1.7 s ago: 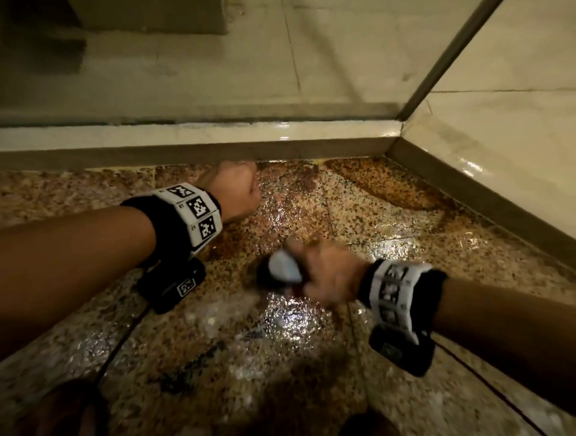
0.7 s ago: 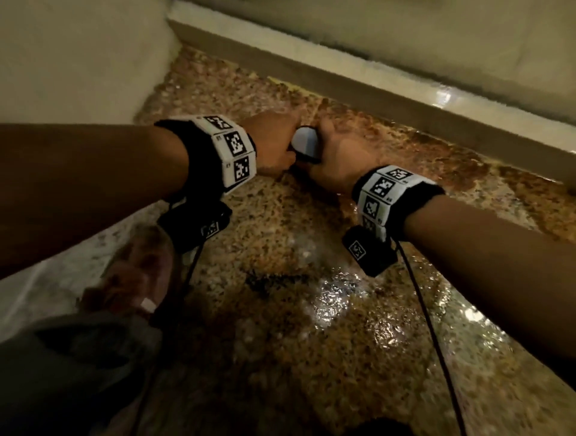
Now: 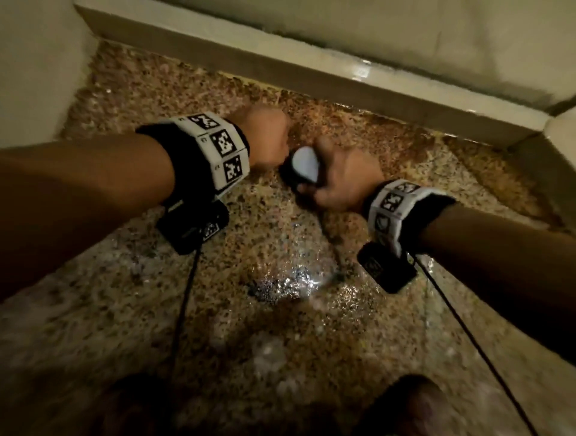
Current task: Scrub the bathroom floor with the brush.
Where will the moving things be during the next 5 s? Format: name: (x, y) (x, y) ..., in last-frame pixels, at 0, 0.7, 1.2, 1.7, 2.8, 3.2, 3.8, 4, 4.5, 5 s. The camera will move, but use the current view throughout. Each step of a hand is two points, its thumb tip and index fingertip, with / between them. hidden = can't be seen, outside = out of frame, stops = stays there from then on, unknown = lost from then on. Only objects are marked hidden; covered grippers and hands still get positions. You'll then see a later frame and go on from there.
black and grey scrub brush: (306, 170) (319, 238) (316, 242) (306, 298) (267, 348) (264, 372) (284, 281) (271, 312) (261, 376) (356, 146)
left hand: (286, 142)/(279, 148) (293, 165)/(284, 167) (272, 147)/(262, 152) (333, 179)/(325, 182) (356, 200)/(355, 185) (323, 213)/(323, 195) (300, 213)/(300, 206) (298, 188)/(298, 184) (300, 152)/(302, 151) (298, 135)/(298, 133)
right hand: (298, 188)/(313, 156) (316, 250)/(319, 218) (313, 257)/(322, 222) (307, 313)/(308, 271) (275, 359)/(261, 316) (280, 381)/(266, 357) (286, 298)/(288, 267) (280, 322)/(274, 282) (265, 363)/(265, 338) (348, 156)/(368, 121)

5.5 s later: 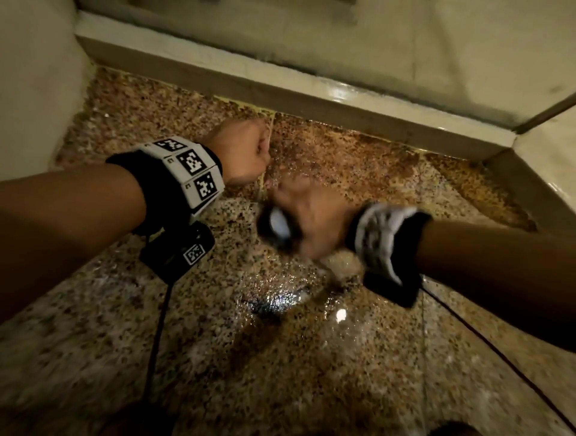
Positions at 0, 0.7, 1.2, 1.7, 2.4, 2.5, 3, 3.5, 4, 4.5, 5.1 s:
black and grey scrub brush: (280, 227) (298, 337) (332, 200) (375, 164) (401, 182) (386, 219) (431, 219) (388, 220) (249, 285) (345, 293) (406, 315)
left hand: (264, 148)/(265, 149) (274, 160)/(274, 161) (305, 163)/(306, 163) (325, 158)/(326, 159) (363, 180)/(362, 181) (372, 182)/(371, 184) (377, 195)/(373, 195) (361, 195)/(358, 195) (296, 188)/(293, 185) (355, 217)/(355, 216) (376, 230)/(375, 227)
right hand: (281, 241)/(271, 206) (301, 334)/(295, 326) (324, 207)/(332, 189) (369, 176)/(382, 152) (396, 191)/(410, 167) (377, 227)/(392, 208) (420, 229)/(438, 211) (380, 225)/(396, 204) (230, 287)/(262, 252) (328, 277)/(364, 264) (389, 300)/(425, 293)

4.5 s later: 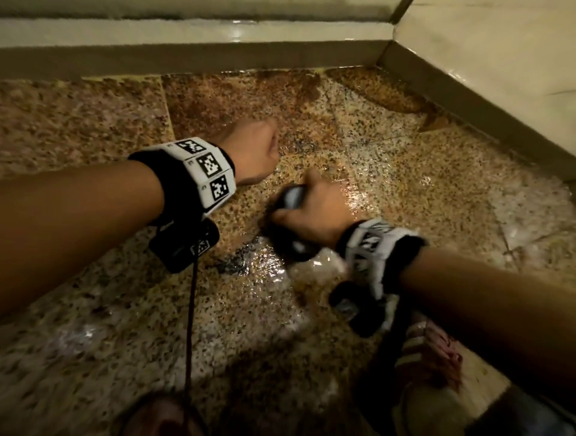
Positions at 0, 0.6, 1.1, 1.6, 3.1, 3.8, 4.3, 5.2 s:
black and grey scrub brush: (293, 220) (351, 218) (348, 221) (241, 263) (434, 229) (372, 230) (384, 237) (245, 351)
left hand: (275, 150)/(275, 149) (298, 155)/(296, 153) (325, 149)/(321, 131) (308, 155)/(305, 136) (347, 146)/(341, 131) (322, 158)/(315, 143) (306, 194)/(299, 173) (335, 188)/(331, 160)
right hand: (273, 213)/(300, 190) (334, 212)/(360, 194) (328, 217)/(359, 195) (229, 274)/(249, 250) (421, 216)/(448, 217) (359, 230)/(384, 213) (369, 237)/(396, 220) (239, 367)/(253, 348)

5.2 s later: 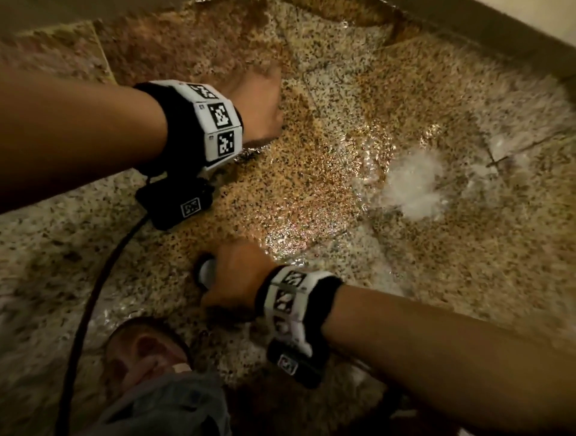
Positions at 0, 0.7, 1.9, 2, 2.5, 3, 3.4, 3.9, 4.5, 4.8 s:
black and grey scrub brush: (212, 279) (351, 217) (418, 91) (420, 98) (410, 70) (425, 53) (453, 103) (418, 91) (413, 25) (391, 13)
left hand: (279, 107)/(273, 78) (336, 148)/(333, 131) outside outside outside outside (468, 48)/(457, 53) outside outside outside
right hand: (206, 292)/(221, 276) (326, 225)/(349, 204) (413, 60)/(419, 77) (419, 63)/(430, 79) (408, 41)/(431, 63) (406, 30)/(434, 43) (441, 96)/(469, 96) (414, 72)/(439, 85) (399, 15)/(423, 28) outside

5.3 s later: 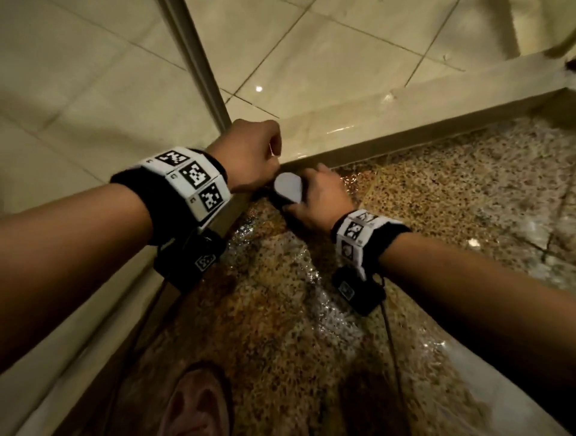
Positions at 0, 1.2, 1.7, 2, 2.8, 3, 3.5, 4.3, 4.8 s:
black and grey scrub brush: (292, 192) (310, 283) (327, 195) (332, 186) (226, 274) (215, 277) (224, 260) (413, 174) (375, 196)
left hand: (276, 154)/(279, 148) (295, 126)/(306, 119) (299, 218)/(308, 180) (292, 194)/(297, 175) (276, 138)/(287, 130) (287, 142)/(297, 133) (313, 146)/(321, 140) (318, 151)/(327, 144) (360, 177)/(366, 164)
right hand: (287, 204)/(301, 179) (312, 297)/(306, 266) (320, 205)/(334, 188) (319, 199)/(341, 183) (224, 290)/(234, 252) (217, 292)/(227, 269) (224, 263)/(235, 254) (393, 172)/(422, 169) (360, 198)/(384, 179)

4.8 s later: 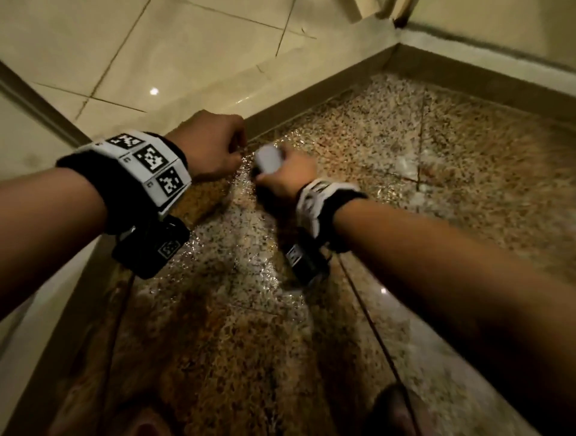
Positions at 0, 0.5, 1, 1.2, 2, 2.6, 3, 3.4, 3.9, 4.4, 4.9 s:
black and grey scrub brush: (271, 171) (277, 197) (254, 217) (255, 232) (336, 176) (429, 242) (485, 283) (367, 270) (393, 286) (419, 321) (434, 336)
left hand: (242, 154)/(245, 141) (241, 216)/(265, 176) (257, 225)/(266, 191) (250, 249)/(259, 211) (250, 199)/(254, 174) (348, 206)/(361, 191) (363, 212)/(371, 199) (397, 220)/(412, 195) (455, 236)/(475, 233) (474, 260)/(487, 258) (476, 286)/(492, 276)
right hand: (256, 176)/(275, 153) (265, 207)/(279, 180) (252, 234)/(261, 199) (256, 247)/(261, 212) (324, 184)/(339, 156) (413, 240)/(447, 221) (464, 278)/(498, 258) (358, 268)/(382, 241) (379, 277)/(393, 265) (403, 320)/(428, 297) (420, 346)/(442, 316)

